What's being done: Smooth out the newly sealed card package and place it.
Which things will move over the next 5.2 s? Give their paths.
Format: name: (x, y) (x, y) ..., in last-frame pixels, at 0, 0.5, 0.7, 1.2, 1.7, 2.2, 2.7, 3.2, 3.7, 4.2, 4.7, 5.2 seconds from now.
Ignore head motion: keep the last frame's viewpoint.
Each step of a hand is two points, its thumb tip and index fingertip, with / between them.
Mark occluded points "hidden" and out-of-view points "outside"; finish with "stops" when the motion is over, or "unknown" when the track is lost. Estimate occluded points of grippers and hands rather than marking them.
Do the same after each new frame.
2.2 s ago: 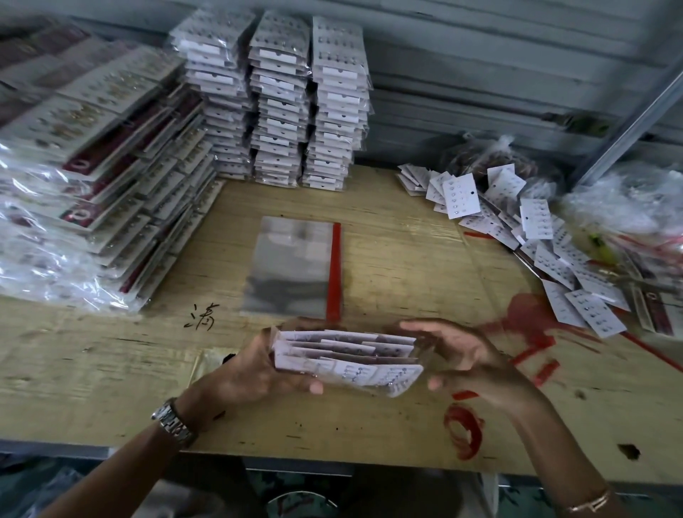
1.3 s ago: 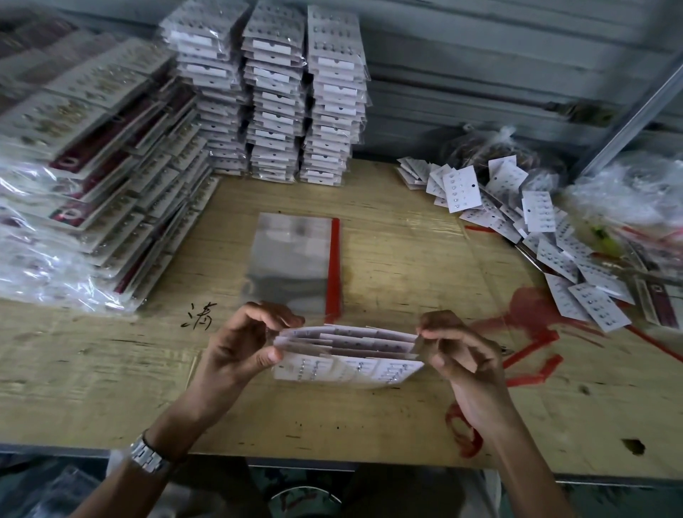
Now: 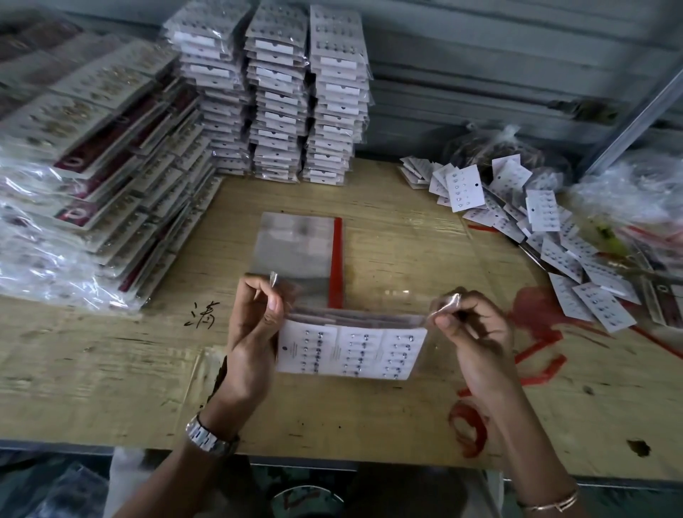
clear plastic package of white earring cards: (351, 344) (354, 339) (351, 341) (354, 353) (355, 358) (371, 290) (362, 340) (355, 349) (352, 356) (349, 360) stops
left hand: (283, 301)/(280, 304) (291, 310)/(287, 317) (278, 313)/(282, 316) (278, 335)/(275, 342) (273, 344)/(277, 352) (299, 269)/(299, 273) (286, 338)/(290, 339) (280, 349)/(282, 351) (273, 367)/(279, 368) (276, 374)/(276, 374) (275, 378)/(266, 393) (284, 382)/(274, 395)
right hand: (441, 311)/(445, 309) (437, 320)/(439, 318) (435, 320)/(433, 315) (440, 340)/(436, 338) (439, 354)/(444, 354) (461, 286)/(463, 287) (445, 339)/(443, 348) (434, 350)/(429, 362) (429, 363)/(429, 367) (424, 376)/(422, 381) (421, 388)/(419, 391) (416, 384)/(415, 394)

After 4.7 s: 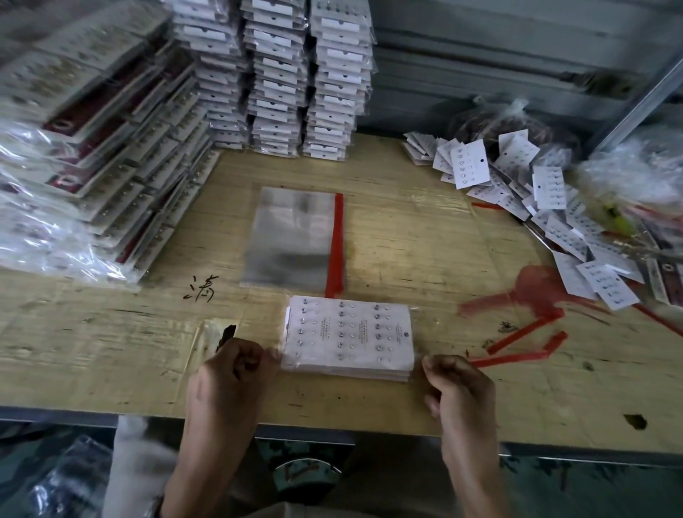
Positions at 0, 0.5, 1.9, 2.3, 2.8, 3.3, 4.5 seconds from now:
clear plastic package of white earring cards: (348, 337) (349, 338) (345, 328) (345, 327) (344, 329) (340, 326) (333, 304)
left hand: (274, 350)/(266, 364) (284, 354)/(273, 366) (331, 406)/(335, 359) (341, 406)/(333, 345) (329, 392)/(301, 334) (283, 362)/(271, 348) (294, 320)/(256, 311)
right hand: (421, 361)/(419, 364) (416, 357)/(415, 367) (345, 378)/(337, 339) (364, 383)/(355, 337) (390, 376)/(404, 337) (391, 372)/(403, 352) (369, 333)/(379, 294)

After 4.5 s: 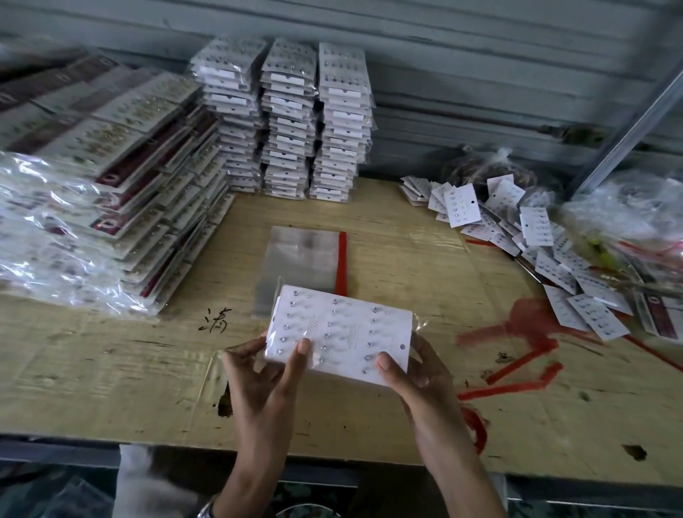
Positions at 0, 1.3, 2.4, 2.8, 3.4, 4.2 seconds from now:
clear plastic package of white earring cards: (339, 334) (335, 334) (346, 337) (355, 340) (356, 344) (353, 370)
left hand: (304, 349)/(270, 341) (344, 359)/(275, 342) (299, 338)/(280, 315) (279, 329)/(311, 317) (299, 346)/(308, 317) (314, 379)/(302, 334)
right hand: (373, 361)/(381, 325) (350, 358)/(375, 338) (433, 313)/(395, 313) (427, 336)/(406, 328) (423, 348)/(396, 329) (400, 392)/(403, 343)

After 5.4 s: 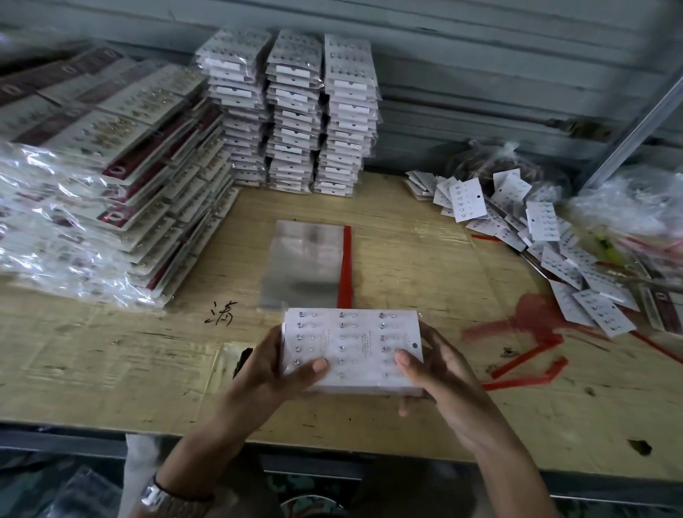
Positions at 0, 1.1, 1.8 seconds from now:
clear plastic package of white earring cards: (352, 349) (361, 336) (407, 233)
left hand: (330, 364)/(324, 328) (311, 334)/(319, 305) (323, 264)/(327, 277)
right hand: (393, 358)/(393, 326) (421, 359)/(409, 318) (434, 249)/(429, 256)

